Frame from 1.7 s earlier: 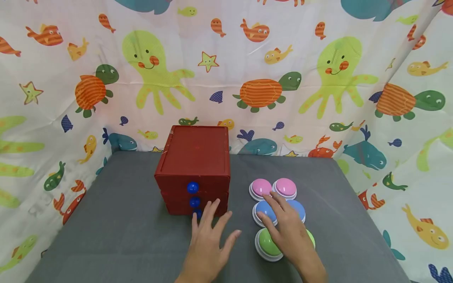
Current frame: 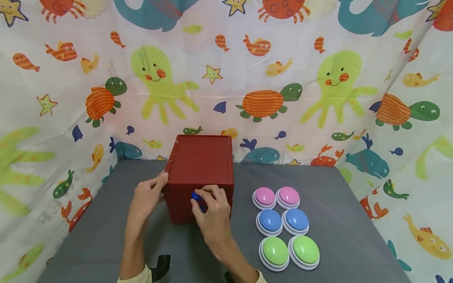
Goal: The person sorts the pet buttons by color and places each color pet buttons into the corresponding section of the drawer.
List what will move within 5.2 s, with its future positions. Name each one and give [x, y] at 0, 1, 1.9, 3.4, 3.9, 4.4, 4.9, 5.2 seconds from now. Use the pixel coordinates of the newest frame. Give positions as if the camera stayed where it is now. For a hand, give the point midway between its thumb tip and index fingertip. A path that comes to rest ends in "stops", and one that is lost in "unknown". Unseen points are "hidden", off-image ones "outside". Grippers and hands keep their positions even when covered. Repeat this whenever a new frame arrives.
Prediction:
red top drawer with blue knob: [197, 191] [195, 208] [192, 225] stops
pink pet button: [264, 197] [264, 197] [264, 197] [262, 197] [262, 196] [259, 176] [226, 173] [185, 190]
right hand: [194, 197] [193, 214] [189, 233] [258, 195] [258, 196] [257, 174] [222, 171] [183, 190]

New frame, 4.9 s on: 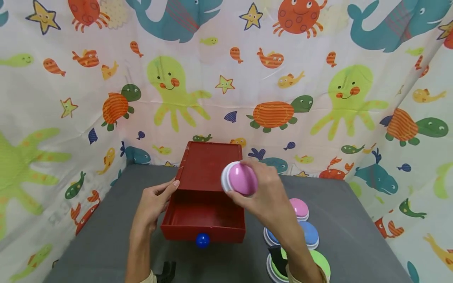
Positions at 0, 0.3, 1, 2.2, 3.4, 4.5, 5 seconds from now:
pink pet button: [239, 179] [198, 195] [181, 206] [189, 215] stops
pink pet button: [297, 209] [297, 209] [297, 209] [297, 209] [296, 209] [293, 193] [292, 191]
right hand: [236, 178] [197, 195] [180, 206] [201, 180] [292, 206] [288, 192] [286, 191]

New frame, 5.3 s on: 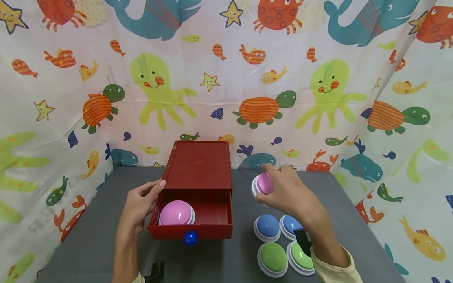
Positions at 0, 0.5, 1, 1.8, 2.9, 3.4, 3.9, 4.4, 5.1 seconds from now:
red top drawer with blue knob: [190, 232] [190, 232] [190, 232] [190, 232] [190, 232] [190, 227] [195, 195] stops
pink pet button: [264, 186] [225, 190] [207, 202] [206, 209] [210, 208] [210, 208] hidden hidden hidden
right hand: [260, 184] [223, 188] [205, 199] [203, 207] [194, 218] [185, 237] [190, 206] [192, 204] [205, 210]

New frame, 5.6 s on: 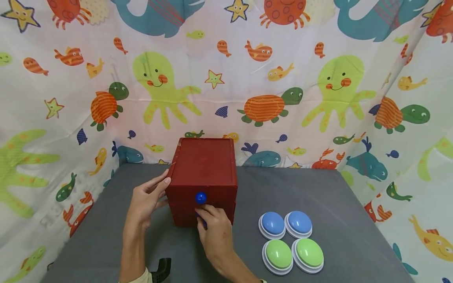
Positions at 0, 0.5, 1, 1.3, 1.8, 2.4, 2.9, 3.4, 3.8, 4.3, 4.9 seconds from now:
red middle drawer with blue knob: [202, 210] [202, 213] [201, 230] [200, 238] [198, 244] stops
blue pet button: [272, 224] [272, 224] [272, 224] [272, 224] [272, 224] [272, 224] [272, 224] [271, 226] [271, 226] [269, 224] [263, 216]
right hand: [199, 213] [200, 218] [199, 239] [198, 247] [195, 252] [204, 245] [262, 215] [264, 221] [264, 224] [263, 221] [257, 213]

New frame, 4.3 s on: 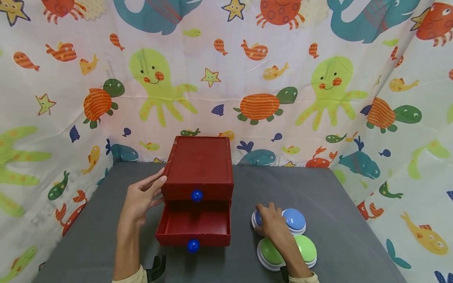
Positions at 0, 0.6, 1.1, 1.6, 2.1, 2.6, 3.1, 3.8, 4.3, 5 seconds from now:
blue pet button: [264, 220] [258, 211] [224, 217] [175, 217] [176, 217] [177, 223] [179, 223] stops
right hand: [258, 217] [252, 208] [221, 214] [171, 215] [174, 216] [175, 223] [178, 216] [243, 191] [295, 202] [288, 217]

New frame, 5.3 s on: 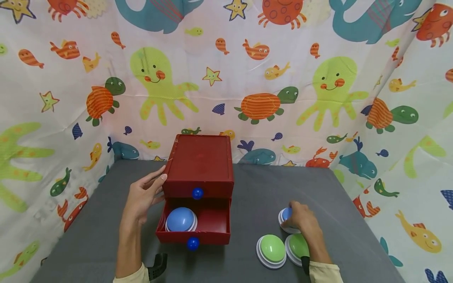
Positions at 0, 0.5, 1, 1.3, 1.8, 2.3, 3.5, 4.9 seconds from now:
red middle drawer with blue knob: [193, 237] [193, 237] [193, 237] [193, 237] [193, 237] [193, 237] [193, 237] [198, 212]
blue pet button: [290, 219] [289, 211] [285, 206] [276, 206] [251, 207] [216, 212] [212, 223] [214, 202]
right hand: [287, 216] [285, 207] [283, 203] [275, 203] [248, 205] [215, 210] [208, 221] [198, 217]

